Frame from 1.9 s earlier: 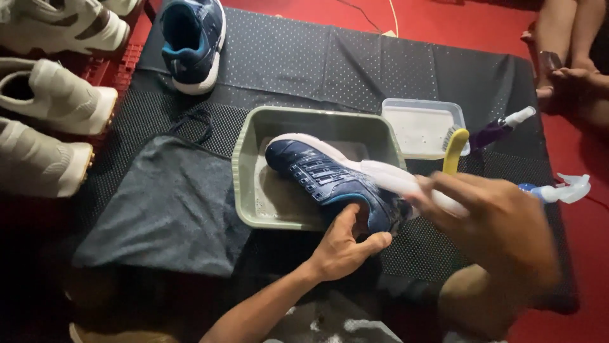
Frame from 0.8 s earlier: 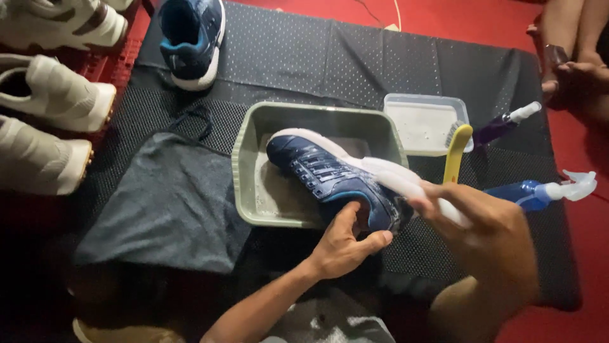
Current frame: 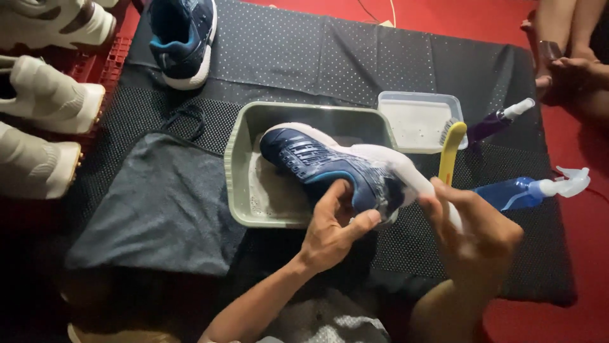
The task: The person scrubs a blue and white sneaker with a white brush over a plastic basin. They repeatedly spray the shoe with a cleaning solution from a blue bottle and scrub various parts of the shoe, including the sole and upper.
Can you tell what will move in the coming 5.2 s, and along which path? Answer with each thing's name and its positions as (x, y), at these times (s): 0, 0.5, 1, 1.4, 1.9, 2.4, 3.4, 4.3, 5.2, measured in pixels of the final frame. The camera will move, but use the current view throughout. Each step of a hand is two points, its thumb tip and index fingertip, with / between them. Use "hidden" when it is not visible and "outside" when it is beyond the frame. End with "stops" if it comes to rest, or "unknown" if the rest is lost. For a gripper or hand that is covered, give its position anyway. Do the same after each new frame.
blue and white sneaker: (335, 171) (335, 145) (332, 129) (327, 127) (321, 117) (323, 113) (322, 113) (316, 108) (303, 101)
white scrub brush: (415, 181) (406, 160) (387, 152) (386, 143) (371, 141) (358, 165) (343, 179) (342, 168) (338, 170)
left hand: (372, 218)/(374, 191) (313, 158)/(328, 128) (329, 124)/(325, 112) (330, 100)/(325, 99) (329, 80)/(318, 85) (308, 73)/(307, 87) (311, 77)/(300, 65) (305, 63)/(303, 79) (283, 49)/(291, 54)
right hand: (423, 194)/(439, 188) (410, 174)/(430, 171) (395, 159)/(405, 151) (403, 142)/(406, 137) (390, 144)/(388, 151) (377, 161)/(375, 162) (357, 188)/(357, 170) (356, 177)/(355, 167) (351, 177)/(352, 163)

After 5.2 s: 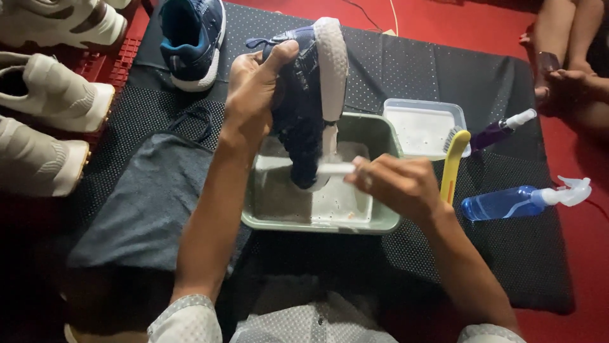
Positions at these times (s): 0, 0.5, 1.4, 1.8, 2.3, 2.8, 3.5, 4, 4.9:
blue and white sneaker: (308, 100) (325, 122) (339, 138) (336, 131) (318, 118) (325, 118) (319, 119) (322, 128) (340, 160)
white scrub brush: (341, 169) (390, 121) (407, 164) (426, 133) (447, 169) (412, 194) stops
blue spray bottle: (514, 202) (514, 202) (514, 202) (514, 202) (514, 202) (514, 202) (514, 202) (517, 197) (458, 201)
left hand: (290, 49)/(297, 54) (319, 107)/(308, 94) (343, 142)/(315, 118) (341, 124)/(318, 116) (307, 83)/(300, 97) (319, 83)/(307, 92) (301, 95)/(282, 81) (307, 119)/(299, 107) (344, 195)/(314, 160)
right hand: (353, 176)/(355, 162) (390, 133)/(416, 127) (402, 181)/(414, 178) (409, 146)/(427, 142) (455, 184)/(441, 185) (419, 187)/(404, 211) (478, 215)/(479, 207) (500, 182)/(570, 182) (428, 220)/(416, 175)

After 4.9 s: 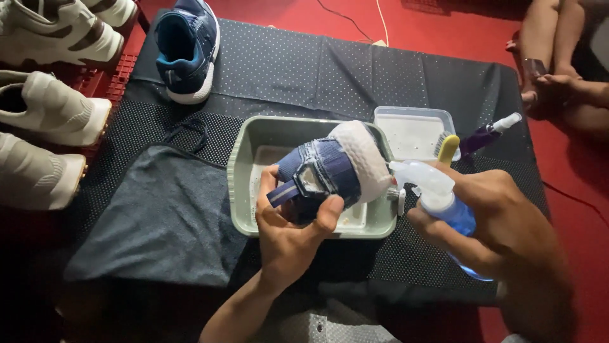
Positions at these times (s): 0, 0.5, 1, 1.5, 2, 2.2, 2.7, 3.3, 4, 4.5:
blue and white sneaker: (333, 171) (322, 159) (311, 155) (303, 148) (319, 147) (316, 145) (311, 139) (309, 140) (308, 144) (316, 142)
white scrub brush: (400, 199) (400, 199) (400, 199) (400, 199) (400, 199) (400, 199) (400, 199) (400, 199) (409, 191) (379, 174)
blue spray bottle: (447, 212) (509, 227) (520, 217) (520, 220) (397, 212) (436, 211) (509, 212) (524, 221) stops
left hand: (338, 207)/(308, 172) (313, 181)/(290, 148) (298, 170)/(289, 143) (289, 156)/(281, 140) (308, 157)/(295, 135) (302, 152)/(295, 134) (297, 143)/(285, 130) (297, 144)/(299, 136) (297, 149)/(292, 132) (309, 148)/(289, 128)
right hand: (422, 229)/(409, 184) (554, 206)/(506, 163) (523, 199)/(551, 198) (532, 197)/(565, 186) (377, 211)/(368, 178) (418, 197)/(432, 178) (524, 192)/(546, 176) (477, 212)/(478, 206) (405, 205)/(403, 185) (390, 184)/(381, 171)

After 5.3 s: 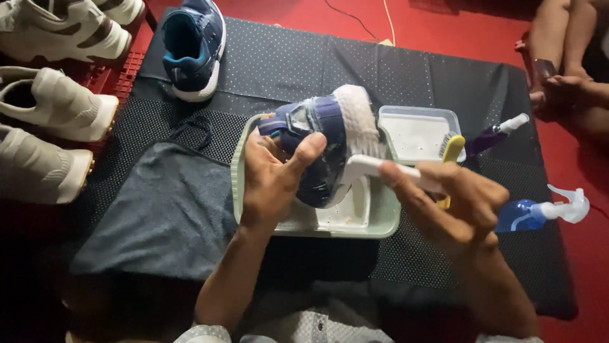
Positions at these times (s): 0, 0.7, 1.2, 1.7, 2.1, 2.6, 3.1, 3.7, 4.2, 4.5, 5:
blue and white sneaker: (324, 143) (326, 147) (330, 154) (326, 169) (341, 177) (343, 186) (331, 178) (316, 160) (317, 147) (315, 149) (309, 149)
white scrub brush: (381, 169) (389, 172) (371, 189) (389, 190) (377, 230) (412, 197) (400, 194) (364, 215) (363, 205) (358, 201) (353, 209)
left hand: (319, 144)/(311, 123) (318, 138)/(313, 120) (319, 160)/(312, 129) (328, 182)/(313, 148) (350, 193)/(339, 157) (352, 200)/(340, 161) (338, 189)/(323, 155) (318, 160)/(304, 141) (320, 154)/(302, 135) (320, 155)/(296, 134) (312, 152)/(286, 128)
right hand: (393, 167)/(387, 170) (399, 171)/(408, 175) (383, 196)/(382, 192) (397, 197)/(408, 168) (423, 188)/(426, 200) (436, 171)/(446, 185) (445, 171)/(449, 188) (388, 196)/(407, 215) (370, 206)/(388, 204) (366, 201)/(386, 198) (361, 211)/(385, 214)

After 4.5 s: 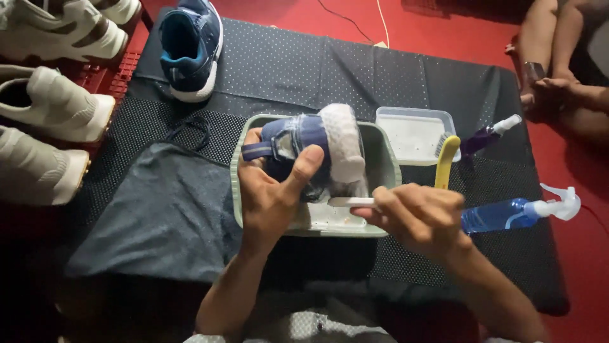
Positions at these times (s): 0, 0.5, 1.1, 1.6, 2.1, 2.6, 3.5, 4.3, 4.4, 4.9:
blue and white sneaker: (310, 151) (304, 151) (309, 153) (308, 148) (308, 150) (328, 155) (316, 179) stops
white scrub brush: (357, 202) (355, 210) (354, 204) (347, 205) (364, 205) (403, 179) (364, 239) (380, 217) (367, 232) (363, 234)
left hand: (316, 156)/(292, 136) (308, 153)/(281, 130) (314, 152)/(293, 137) (309, 146)/(273, 121) (311, 147)/(282, 125) (352, 171)/(333, 142) (359, 195)/(336, 188) (358, 197)/(341, 185) (358, 197)/(343, 185) (364, 194)/(342, 185)
right hand: (360, 202)/(380, 198) (356, 211)/(380, 214) (350, 205)/(382, 208) (345, 206)/(378, 213) (360, 209)/(390, 211) (433, 148)/(438, 179) (378, 211)/(398, 215) (405, 184)/(422, 203) (388, 198)/(409, 220) (365, 212)/(396, 217)

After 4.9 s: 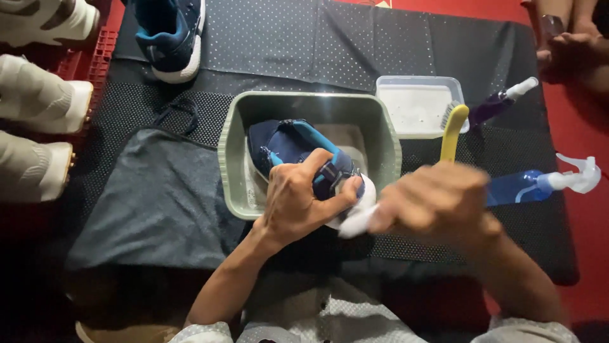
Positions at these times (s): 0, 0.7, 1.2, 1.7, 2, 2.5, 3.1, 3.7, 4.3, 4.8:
blue and white sneaker: (306, 166) (304, 175) (301, 179) (286, 183) (276, 181) (279, 187) (299, 133) (294, 133) (297, 134) (301, 130)
white scrub brush: (360, 222) (383, 199) (350, 239) (343, 184) (334, 194) (372, 212) (390, 196) (339, 188) (330, 175) (306, 222)
left hand: (360, 182)/(335, 172) (341, 195)/(320, 184) (313, 207)/(295, 191) (299, 225)/(279, 208) (273, 231)/(274, 206) (265, 220)/(269, 208) (291, 196)/(287, 182) (271, 172)/(265, 177) (272, 176)/(265, 178) (268, 177)/(274, 177)
right hand: (361, 200)/(396, 204) (406, 187)/(414, 183) (359, 209)/(375, 209) (360, 158)/(375, 168) (349, 175)/(371, 182) (390, 184)/(403, 212) (419, 179)/(401, 205) (357, 198)/(357, 185) (349, 179)/(340, 167) (325, 227)/(319, 207)

